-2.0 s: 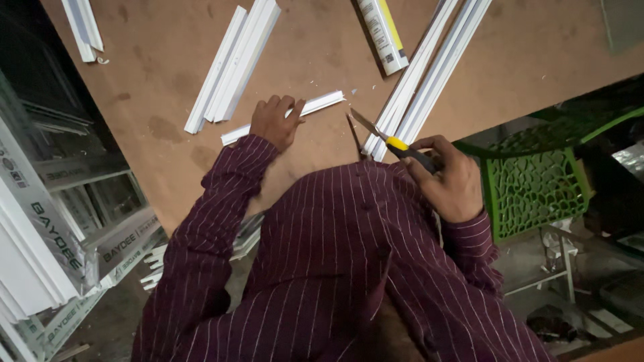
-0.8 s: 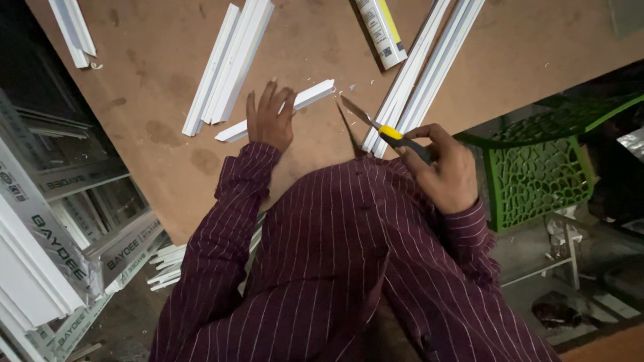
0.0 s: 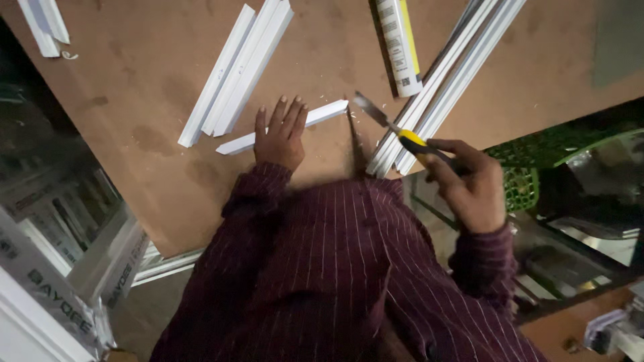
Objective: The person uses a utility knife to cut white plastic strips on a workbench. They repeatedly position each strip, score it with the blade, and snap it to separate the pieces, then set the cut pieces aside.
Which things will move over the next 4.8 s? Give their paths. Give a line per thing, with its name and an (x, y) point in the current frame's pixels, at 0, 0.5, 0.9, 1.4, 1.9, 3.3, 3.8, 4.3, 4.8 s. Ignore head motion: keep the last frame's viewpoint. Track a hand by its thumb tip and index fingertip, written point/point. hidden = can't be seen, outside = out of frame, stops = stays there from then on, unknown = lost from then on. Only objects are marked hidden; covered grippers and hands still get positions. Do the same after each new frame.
chisel with yellow and black handle: (406, 136) (390, 133) (395, 135) (396, 133) (382, 126) (403, 138) (454, 162) (433, 166) (411, 161)
short white plastic strip: (283, 128) (283, 132) (286, 130) (286, 129) (285, 135) (292, 135) (295, 134) (293, 144) (298, 156)
left hand: (294, 126)/(302, 106) (296, 129)/(300, 106) (293, 130)/(296, 105) (298, 129)/(300, 109) (298, 135)/(295, 117) (311, 137)/(303, 115) (312, 133)/(305, 125) (308, 134)/(293, 132) (308, 145)/(299, 137)
right hand: (428, 159)/(428, 144) (411, 152)/(413, 147) (416, 158)/(414, 151) (421, 150)/(421, 145) (400, 148)/(409, 139) (417, 154)/(422, 138) (470, 187)/(472, 171) (451, 190)/(453, 175) (431, 182)/(432, 167)

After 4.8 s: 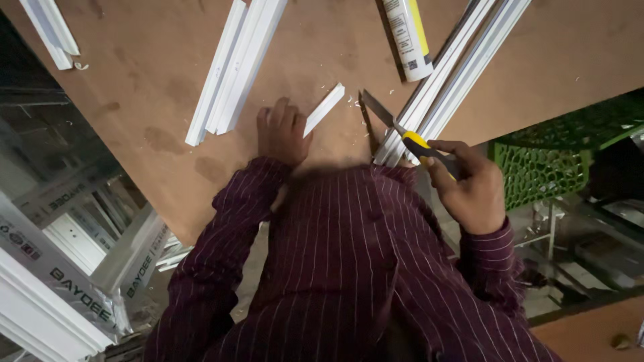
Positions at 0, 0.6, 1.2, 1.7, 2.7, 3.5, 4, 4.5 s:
chisel with yellow and black handle: (410, 138) (405, 135) (394, 133) (388, 139) (391, 140) (381, 139) (380, 138) (373, 132)
short white plastic strip: (300, 139) (307, 145) (303, 145) stops
left hand: (309, 127)/(299, 119) (317, 142)/(308, 122) (311, 130)/(303, 126) (307, 129)/(306, 116) (307, 133)/(306, 119) (307, 131)/(303, 119) (307, 131)/(305, 121) (308, 132)/(306, 135)
right hand: (430, 159)/(433, 144) (424, 157)/(427, 140) (413, 156)/(416, 140) (408, 163)/(407, 147) (413, 172)/(413, 150) (398, 170)/(402, 152) (396, 169)/(398, 148) (387, 161)/(391, 145)

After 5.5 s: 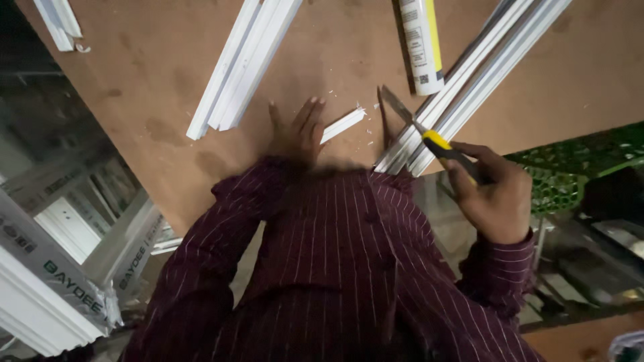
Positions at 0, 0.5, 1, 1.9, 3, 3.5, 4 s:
chisel with yellow and black handle: (431, 138) (552, 137) (564, 190) (616, 165) outside outside outside
short white plastic strip: (312, 147) (293, 88) (261, 12) (244, 1) (239, 42) stops
white and yellow sealant tube: (420, 35) (420, 35) (420, 35) (420, 35) outside outside outside
long white plastic strip: (460, 68) (460, 68) (460, 68) (460, 68) (460, 68) (460, 68) (460, 41)
left hand: (326, 140)/(317, 121) (305, 85)/(290, 68) (289, 18)/outside (255, 31)/outside outside (425, 66)/(406, 33) (424, 62)/(412, 52)
right hand: (449, 162)/(455, 143) (572, 188)/(568, 155) (572, 234)/(566, 207) (630, 212)/(621, 183) outside outside outside

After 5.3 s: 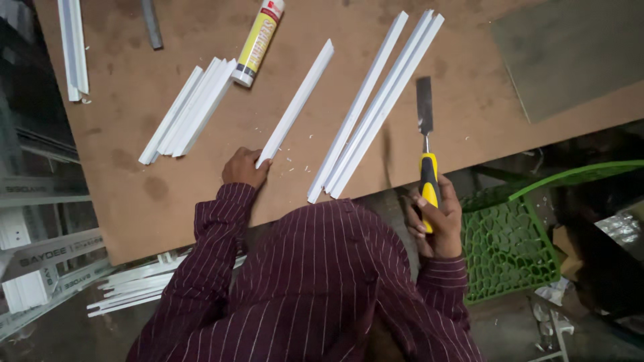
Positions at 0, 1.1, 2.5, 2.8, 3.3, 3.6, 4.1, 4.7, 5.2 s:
chisel with yellow and black handle: (428, 158) (370, 154) (371, 170) (365, 172) (367, 175) (369, 171) (377, 174) (392, 168) (431, 162)
long white plastic strip: (275, 144) (262, 152) (231, 132) (226, 129) (227, 133) (232, 123) (281, 132) (286, 110) (286, 110)
left hand: (270, 161)/(264, 155) (243, 186)/(231, 181) (232, 115)/(225, 114) (227, 115)/(218, 112) (232, 122)/(219, 117) (248, 135)/(229, 127) (274, 154)/(269, 141) (294, 148)/(290, 139) (354, 188)/(340, 155)
right hand: (420, 202)/(430, 174) (377, 187)/(382, 155) (379, 203)/(385, 173) (373, 203)/(379, 176) (374, 205)/(380, 177) (377, 203)/(384, 175) (383, 205)/(390, 177) (399, 204)/(407, 174) (424, 196)/(446, 169)

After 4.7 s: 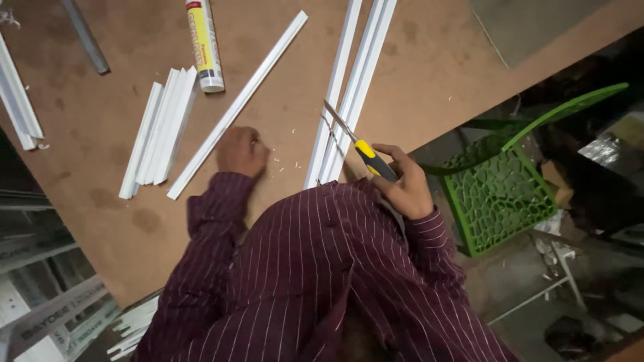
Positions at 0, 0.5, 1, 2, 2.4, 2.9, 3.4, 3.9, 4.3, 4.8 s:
chisel with yellow and black handle: (361, 146) (398, 132) (429, 129) (421, 113) (406, 114) (385, 135) (386, 131) (375, 132) (379, 124) (359, 144)
long white plastic strip: (333, 88) (333, 88) (322, 88) (264, 138) (260, 137) (252, 156) (248, 166) (241, 172) stops
long white plastic strip: (350, 88) (350, 88) (342, 74) (287, 136) (279, 144) (277, 149) (273, 156) (260, 174) stops
left hand: (262, 145)/(255, 137) (331, 173)/(310, 143) (321, 159)/(303, 132) (232, 209)/(217, 190) (222, 213)/(206, 189) (273, 164)/(265, 142) (262, 176)/(257, 164) (251, 193)/(246, 187) stops
right hand: (375, 180)/(377, 148) (398, 167)/(414, 135) (425, 166)/(433, 137) (422, 162)/(427, 126) (408, 166)/(416, 119) (390, 162)/(394, 137) (387, 158)/(396, 130) (379, 161)/(388, 134) (377, 152)/(391, 124) (367, 174)/(372, 144)

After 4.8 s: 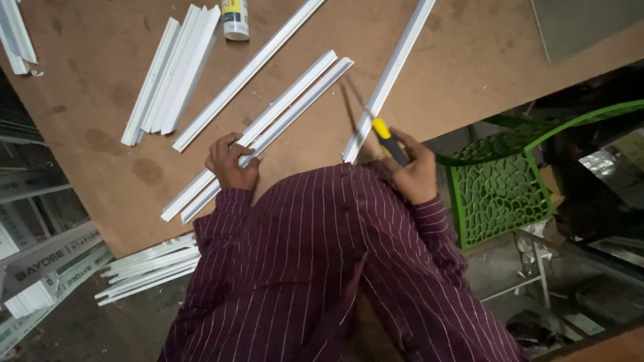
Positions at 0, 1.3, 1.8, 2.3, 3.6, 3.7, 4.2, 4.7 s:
chisel with yellow and black handle: (378, 125) (387, 118) (383, 121) (379, 116) (374, 113) (374, 109) (361, 97) (353, 97)
long white plastic strip: (250, 136) (253, 130) (256, 130) (263, 125) (265, 126) (265, 127) (268, 134) (269, 124)
long white plastic strip: (268, 140) (254, 152) (257, 151) (260, 142) (264, 143) (265, 143) (267, 148) (267, 138)
left hand: (259, 160)/(251, 156) (247, 170)/(237, 158) (290, 134)/(262, 94) (291, 125)/(263, 87) (296, 131)/(264, 94) (295, 134)/(265, 95) (278, 132)/(267, 103) (291, 127)/(266, 96)
right hand: (382, 157)/(392, 125) (394, 150)/(402, 125) (393, 152)/(396, 126) (388, 145)/(393, 121) (381, 146)/(389, 118) (379, 141)/(387, 114) (368, 124)/(374, 100) (360, 121)/(365, 103)

